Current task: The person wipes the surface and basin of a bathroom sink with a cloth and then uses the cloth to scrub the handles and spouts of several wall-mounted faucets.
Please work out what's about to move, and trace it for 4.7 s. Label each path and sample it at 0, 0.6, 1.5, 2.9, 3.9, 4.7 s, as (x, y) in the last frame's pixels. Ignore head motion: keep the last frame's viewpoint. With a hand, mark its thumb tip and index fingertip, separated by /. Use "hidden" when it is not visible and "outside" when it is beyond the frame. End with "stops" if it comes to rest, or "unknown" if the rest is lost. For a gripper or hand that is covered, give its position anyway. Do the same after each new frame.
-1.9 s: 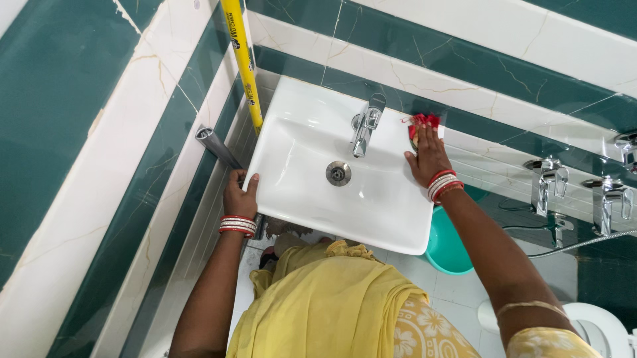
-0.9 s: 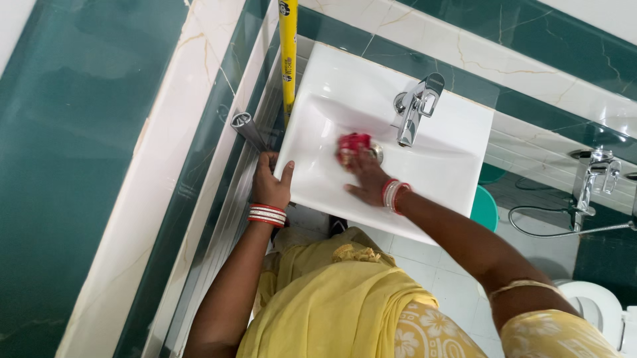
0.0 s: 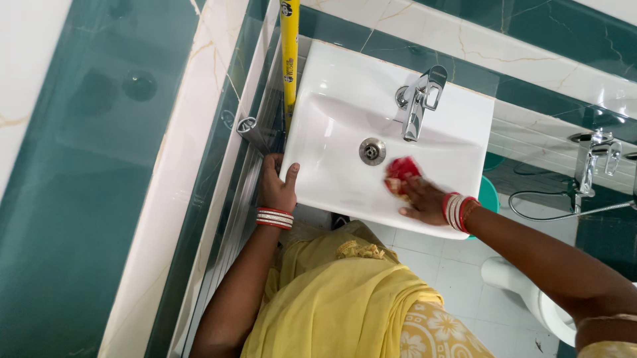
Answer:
red floral cloth: (402, 174) (346, 132) (371, 185) (405, 204) (436, 203) (490, 135)
right hand: (398, 211)/(399, 183) (336, 169)/(348, 135) (380, 208)/(374, 192) (405, 215)/(397, 197) (447, 214)/(434, 201) (472, 144)/(493, 124)

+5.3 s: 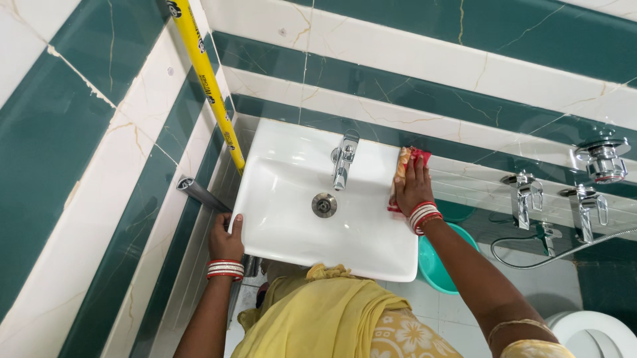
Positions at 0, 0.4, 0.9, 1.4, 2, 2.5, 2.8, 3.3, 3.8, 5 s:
red floral cloth: (409, 165) (375, 163) (372, 165) (371, 170) (386, 222) (332, 201) (282, 200) (355, 207) (252, 165) (316, 161)
right hand: (393, 176)/(408, 156) (363, 179)/(369, 153) (356, 178)/(363, 158) (353, 179)/(360, 157) (382, 245)/(379, 217) (309, 220)/(326, 193) (270, 224)/(275, 193) (334, 224)/(348, 197) (242, 194)/(248, 161) (322, 183)/(324, 156)

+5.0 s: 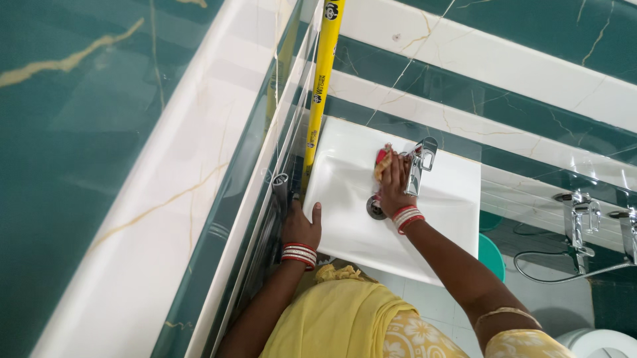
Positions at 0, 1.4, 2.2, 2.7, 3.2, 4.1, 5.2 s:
red floral cloth: (384, 163) (395, 180) (397, 180) (434, 182) (440, 173) (369, 188) (334, 218)
right hand: (387, 185)/(394, 159) (401, 200)/(398, 177) (403, 204)/(398, 180) (417, 186)/(435, 162) (421, 176)/(437, 157) (364, 209)/(357, 186) (340, 241)/(328, 215)

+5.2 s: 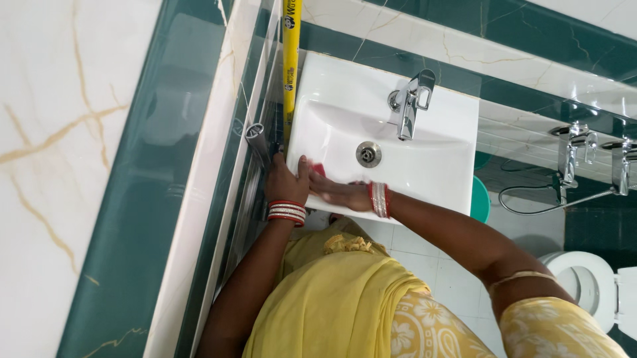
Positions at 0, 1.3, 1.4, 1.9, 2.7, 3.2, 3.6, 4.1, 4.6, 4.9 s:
red floral cloth: (317, 172) (329, 165) (321, 167) (382, 159) (338, 135) (427, 162) (328, 157) (350, 170) (398, 187) (313, 151)
right hand: (323, 197)/(310, 169) (323, 194)/(320, 165) (319, 201)/(309, 174) (365, 189)/(369, 161) (311, 165)/(332, 134) (398, 195)/(414, 161) (315, 188)/(319, 161) (342, 187)/(338, 168) (392, 203)/(386, 186) (313, 186)/(305, 163)

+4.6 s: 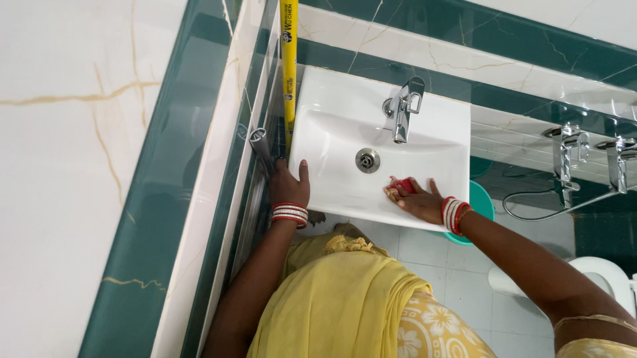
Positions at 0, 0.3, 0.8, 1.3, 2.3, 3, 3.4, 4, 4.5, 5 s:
red floral cloth: (400, 188) (315, 160) (393, 154) (396, 156) (395, 175) (434, 155) (412, 204) (410, 205) (378, 195) (317, 169)
right hand: (396, 204)/(388, 189) (318, 193)/(309, 173) (360, 177)/(382, 152) (375, 188)/(387, 155) (383, 203)/(386, 177) (420, 189)/(429, 158) (419, 206)/(412, 204) (415, 228)/(406, 205) (394, 226)/(382, 197) (320, 198)/(309, 179)

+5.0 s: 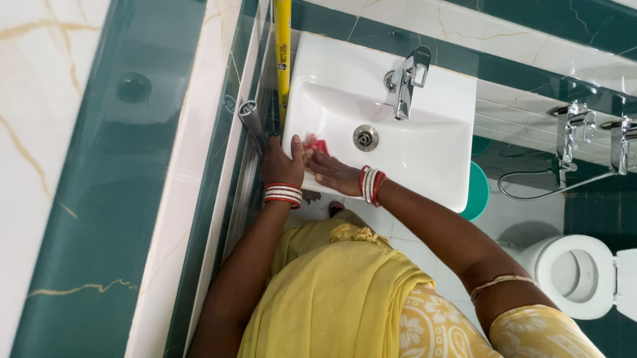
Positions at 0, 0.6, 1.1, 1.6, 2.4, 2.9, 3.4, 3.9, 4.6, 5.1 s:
red floral cloth: (315, 149) (321, 157) (418, 186) (380, 184) (474, 260) (558, 312) (636, 325) outside outside outside
left hand: (297, 136)/(282, 143) (297, 136)/(281, 141) (297, 134)/(280, 141) (297, 135)/(279, 140) (444, 252)/(441, 241) (570, 309)/(573, 299) outside outside outside outside
right hand: (317, 180)/(306, 160) (327, 171)/(316, 160) (410, 217)/(417, 188) (377, 218)/(380, 187) (488, 270)/(491, 242) (548, 313)/(552, 305) outside outside outside outside

